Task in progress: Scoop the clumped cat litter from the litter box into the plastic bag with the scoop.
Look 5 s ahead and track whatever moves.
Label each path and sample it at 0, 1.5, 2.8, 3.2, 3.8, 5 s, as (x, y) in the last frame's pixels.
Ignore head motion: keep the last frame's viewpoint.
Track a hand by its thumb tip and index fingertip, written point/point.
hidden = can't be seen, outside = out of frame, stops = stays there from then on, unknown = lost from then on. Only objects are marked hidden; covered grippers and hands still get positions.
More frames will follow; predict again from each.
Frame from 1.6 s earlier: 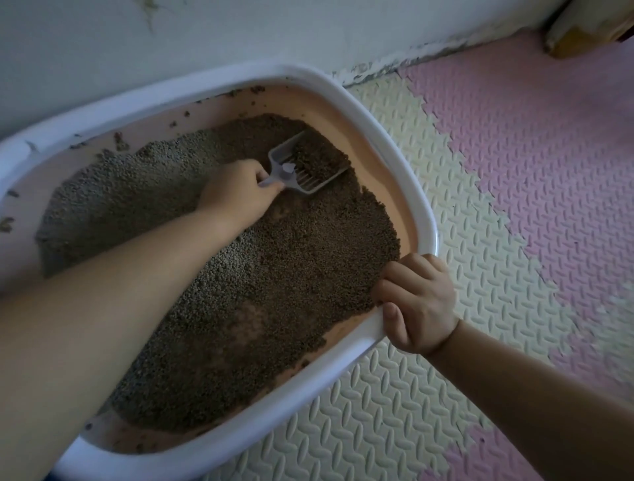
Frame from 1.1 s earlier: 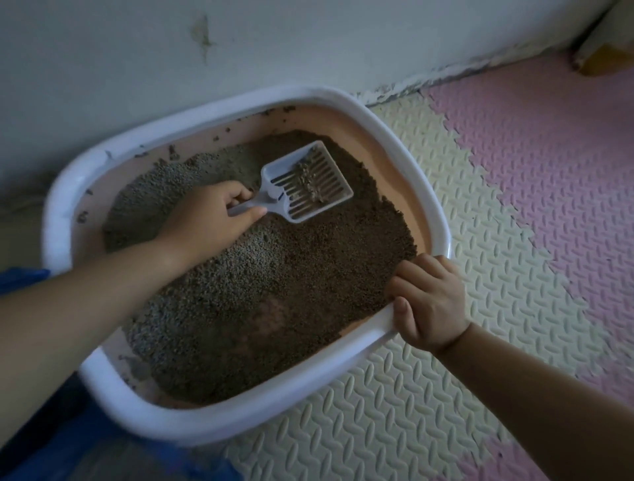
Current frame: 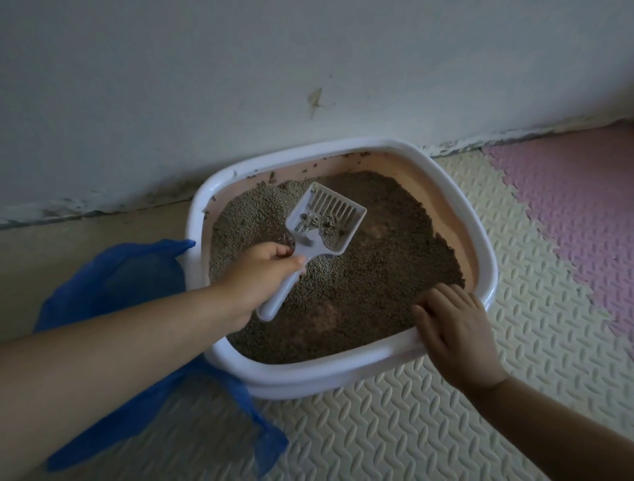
gray slotted litter scoop: (311, 239) (338, 261) (107, 295) (106, 307) (186, 289) (388, 278)
blue plastic bag: (129, 352) (129, 352) (121, 348) (121, 348) (130, 348) (121, 328)
left hand: (302, 256)/(306, 262) (193, 273)/(207, 254) (28, 301)/(23, 288) (25, 302)/(18, 285) (66, 298)/(68, 281) (231, 284)/(204, 236)
right hand: (416, 301)/(417, 311) (380, 312)/(371, 285) (199, 307)/(159, 297) (190, 318)/(161, 311) (250, 314)/(223, 296) (426, 284)/(420, 278)

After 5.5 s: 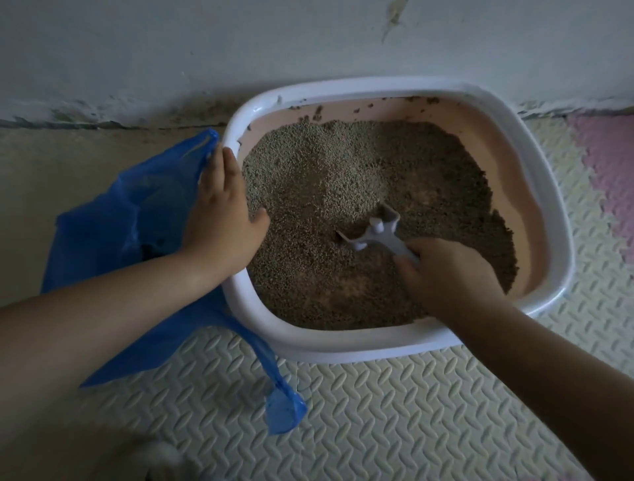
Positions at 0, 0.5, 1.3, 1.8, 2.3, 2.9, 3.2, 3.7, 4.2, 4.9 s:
gray slotted litter scoop: (379, 231) (331, 179) (473, 200) (473, 200) (497, 191) (480, 191) (477, 189) (451, 203) (448, 223) (368, 169)
right hand: (398, 253)/(403, 266) (350, 213)/(351, 205) (476, 257)/(490, 270) (489, 253)/(505, 268) (503, 249)/(515, 261) (500, 247)/(512, 260) (493, 249)/(508, 261) (473, 259)/(485, 266) (481, 260)/(483, 265) (375, 203)/(380, 205)

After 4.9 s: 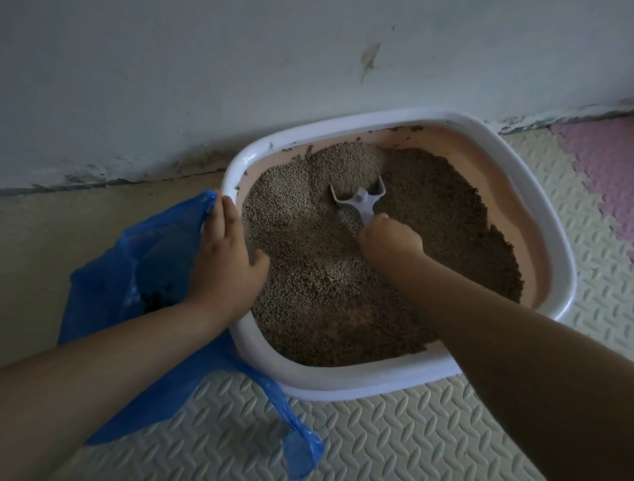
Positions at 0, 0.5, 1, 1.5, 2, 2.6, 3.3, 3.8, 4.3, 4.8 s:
gray slotted litter scoop: (362, 198) (383, 205) (427, 277) (421, 274) (433, 268) (383, 272) (221, 277) (176, 276) (179, 297) (191, 296)
blue plastic bag: (147, 307) (147, 307) (147, 307) (147, 307) (147, 307) (147, 307) (159, 329) (157, 323) stops
left hand: (261, 245)/(226, 193) (262, 245)/(224, 192) (259, 247)/(225, 194) (263, 244)/(224, 191) (263, 245)/(225, 192) (241, 253)/(223, 201) (98, 315)/(97, 262) (75, 331)/(65, 264) (90, 327)/(79, 260) (92, 323)/(76, 256)
right hand: (373, 230)/(378, 231) (406, 243)/(421, 242) (489, 324)/(489, 314) (484, 330)/(485, 325) (501, 328)/(489, 311) (447, 318)/(428, 299) (267, 296)/(252, 280) (283, 300)/(215, 275) (287, 316)/(220, 293) (245, 311)/(212, 287)

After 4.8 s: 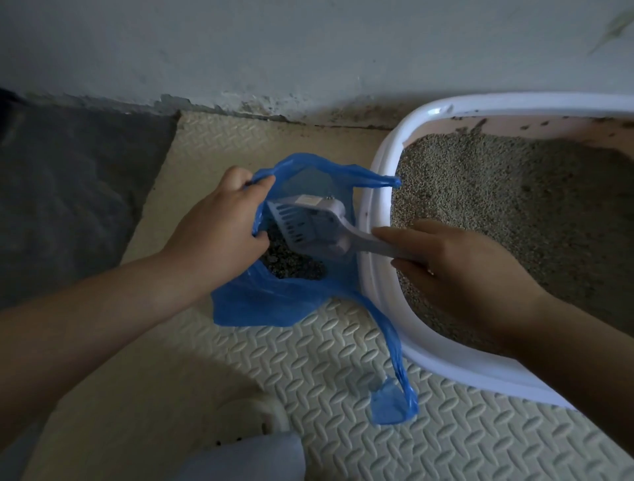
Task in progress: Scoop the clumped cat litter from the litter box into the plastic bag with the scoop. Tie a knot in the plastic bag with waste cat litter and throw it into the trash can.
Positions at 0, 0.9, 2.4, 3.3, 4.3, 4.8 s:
gray slotted litter scoop: (342, 233) outside (633, 348) (633, 348) hidden hidden
blue plastic bag: (292, 250) (283, 225) (283, 225) (287, 260) (217, 172) (239, 173)
left hand: (265, 228)/(268, 168) (455, 288)/(441, 242) (411, 249)/(421, 205) (335, 193)/(334, 191) outside/(23, 46) outside
right hand: (398, 262)/(373, 229) outside (436, 312)/(447, 295) (367, 303)/(368, 283) outside outside

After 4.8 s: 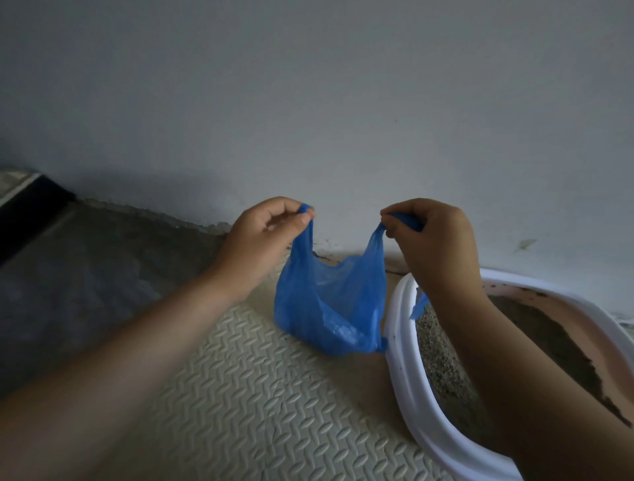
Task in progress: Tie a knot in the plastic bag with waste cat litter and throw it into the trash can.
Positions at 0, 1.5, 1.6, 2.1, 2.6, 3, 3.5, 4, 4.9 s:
blue plastic bag: (332, 300) (339, 324) (338, 325) (334, 327) (333, 328) (331, 328) (333, 333) (333, 332) (343, 331)
left hand: (308, 216)/(316, 218) (360, 253)/(365, 244) (360, 251)/(365, 246) (347, 249)/(356, 250) (348, 250)/(354, 256) (341, 256)/(344, 257) (340, 264)/(342, 263) (350, 273)/(346, 263) (353, 293)/(353, 279)
right hand: (390, 214)/(383, 209) (361, 239)/(367, 231) (361, 238)/(366, 231) (369, 246)/(375, 238) (370, 259)/(359, 245) (380, 250)/(375, 245) (350, 288)/(354, 239) (362, 286)/(350, 264) (363, 283)/(368, 265)

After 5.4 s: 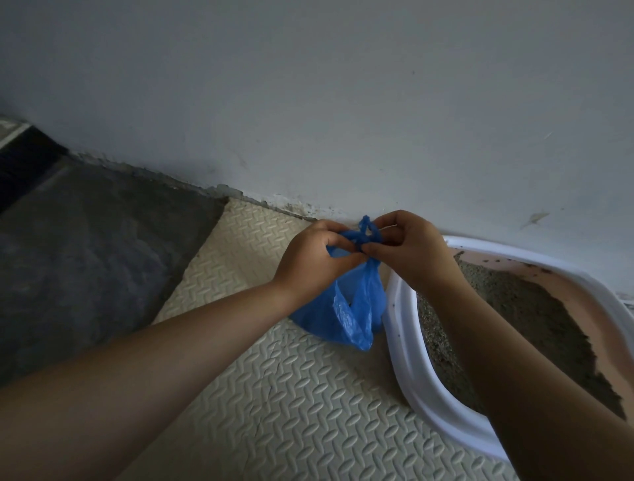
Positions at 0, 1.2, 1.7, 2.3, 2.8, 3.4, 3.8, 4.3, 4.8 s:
blue plastic bag: (343, 298) (332, 289) (332, 288) (328, 295) (337, 305) (308, 294) (305, 297) (321, 295) (331, 255)
left hand: (366, 253)/(361, 247) (322, 225)/(324, 229) (291, 229)/(292, 233) (208, 256)/(208, 262) (238, 190)/(241, 197) (354, 160)/(358, 161) (314, 156)/(298, 125) (343, 229)/(330, 251) (364, 200)/(366, 221)
right hand: (363, 247)/(370, 230) (393, 245)/(370, 227) (401, 237)/(394, 234) (432, 267)/(420, 267) (426, 236)/(419, 235) (337, 211)/(331, 197) (344, 209)/(338, 204) (352, 203)/(348, 197) (295, 265)/(327, 240)

